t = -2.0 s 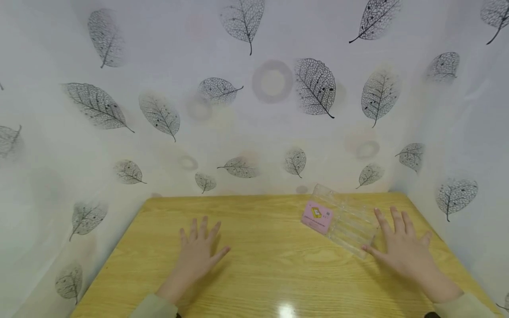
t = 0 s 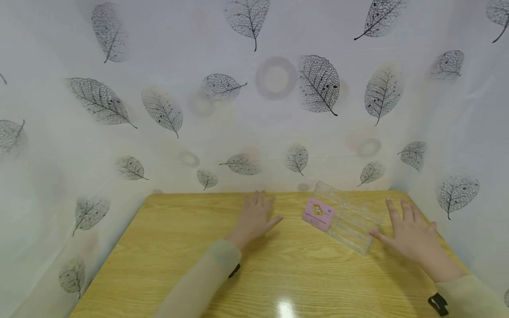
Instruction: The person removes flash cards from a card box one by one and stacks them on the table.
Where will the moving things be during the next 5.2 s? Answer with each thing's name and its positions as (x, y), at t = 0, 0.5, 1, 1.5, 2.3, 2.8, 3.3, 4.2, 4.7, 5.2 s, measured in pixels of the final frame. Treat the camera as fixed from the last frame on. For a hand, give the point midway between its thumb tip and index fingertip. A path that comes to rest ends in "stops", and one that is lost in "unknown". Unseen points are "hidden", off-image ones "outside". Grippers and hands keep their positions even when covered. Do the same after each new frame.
clear plastic card box: (343, 218) (343, 218) (343, 218) (343, 218) (340, 218) (336, 218) (330, 217) (317, 216) (308, 217) (301, 218)
pink flash card with yellow picture: (319, 214) (319, 214) (319, 214) (319, 214) (317, 214) (314, 214) (310, 215) (298, 217) (290, 219) (283, 222)
left hand: (278, 207) (291, 207) (299, 204) (309, 203) (312, 202) (308, 202) (303, 204) (292, 202) (288, 203) (279, 206)
right hand: (380, 214) (376, 215) (371, 217) (367, 218) (363, 217) (358, 215) (353, 215) (341, 214) (331, 213) (322, 213)

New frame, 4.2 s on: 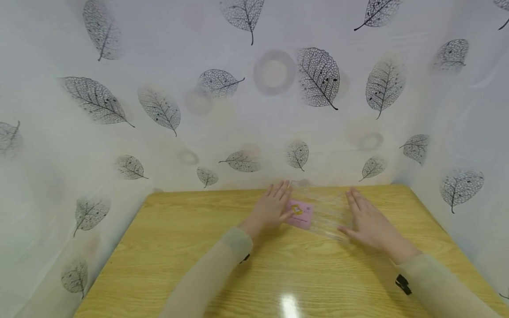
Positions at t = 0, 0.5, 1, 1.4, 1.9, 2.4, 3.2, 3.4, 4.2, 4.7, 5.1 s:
clear plastic card box: (318, 213) (309, 214) (302, 215) (296, 217) (285, 222) (281, 226) (275, 230) stops
pink flash card with yellow picture: (299, 214) (291, 216) (284, 219) (277, 224) (268, 230) (263, 235) (257, 239) stops
left hand: (293, 199) (289, 200) (280, 203) (272, 209) (261, 216) (256, 219) (250, 224) stops
right hand: (343, 211) (332, 210) (323, 210) (316, 211) (307, 214) (302, 219) (296, 224) (294, 224) (287, 221) stops

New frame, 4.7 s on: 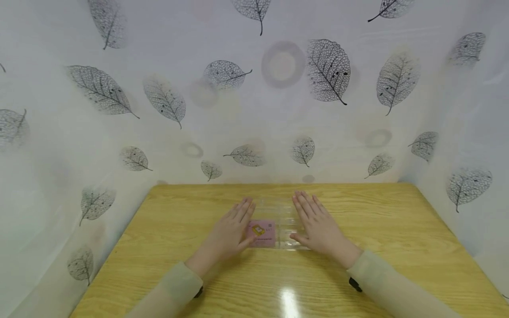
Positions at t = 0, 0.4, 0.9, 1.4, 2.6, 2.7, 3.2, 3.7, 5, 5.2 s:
left hand: (255, 220) (255, 220) (254, 219) (248, 211) (240, 216) (239, 216) (242, 217) (245, 221) (247, 225) (246, 225)

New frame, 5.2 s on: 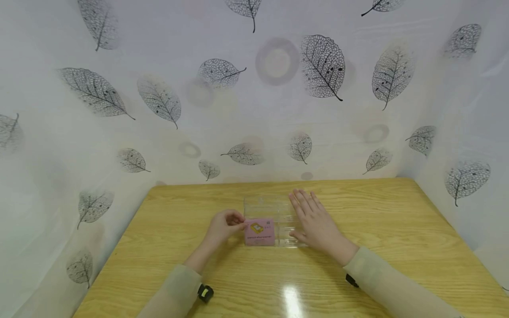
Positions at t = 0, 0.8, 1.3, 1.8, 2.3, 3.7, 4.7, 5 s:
pink flash card with yellow picture: (259, 231) (257, 227) (255, 222) (250, 217) (245, 216) (225, 215) (222, 226) (223, 228)
left hand: (244, 224) (242, 221) (239, 216) (234, 210) (228, 208) (209, 208) (209, 217) (210, 219)

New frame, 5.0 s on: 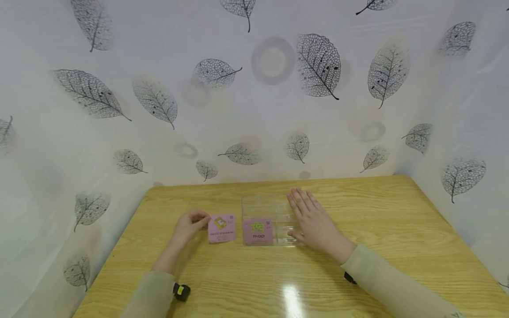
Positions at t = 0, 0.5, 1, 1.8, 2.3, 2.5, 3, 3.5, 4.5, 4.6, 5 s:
pink flash card with yellow picture: (221, 228) (221, 231) (219, 232) (217, 233) (219, 234) (226, 238) stops
left hand: (208, 219) (208, 222) (207, 223) (210, 224) (209, 224) (208, 222) (209, 219) (212, 218) (221, 217) (223, 218) (228, 219)

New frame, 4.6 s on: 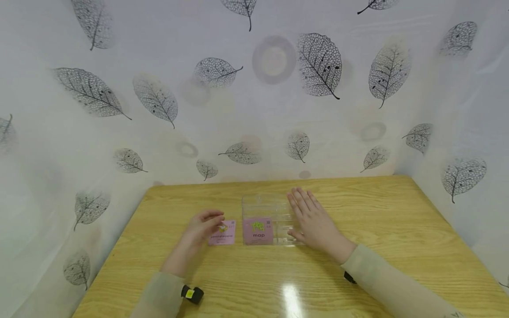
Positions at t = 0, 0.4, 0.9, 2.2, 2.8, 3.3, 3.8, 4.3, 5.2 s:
left hand: (223, 217) (229, 219) (237, 221) (243, 223) (244, 224) (246, 225) (246, 225) (244, 224) (244, 221)

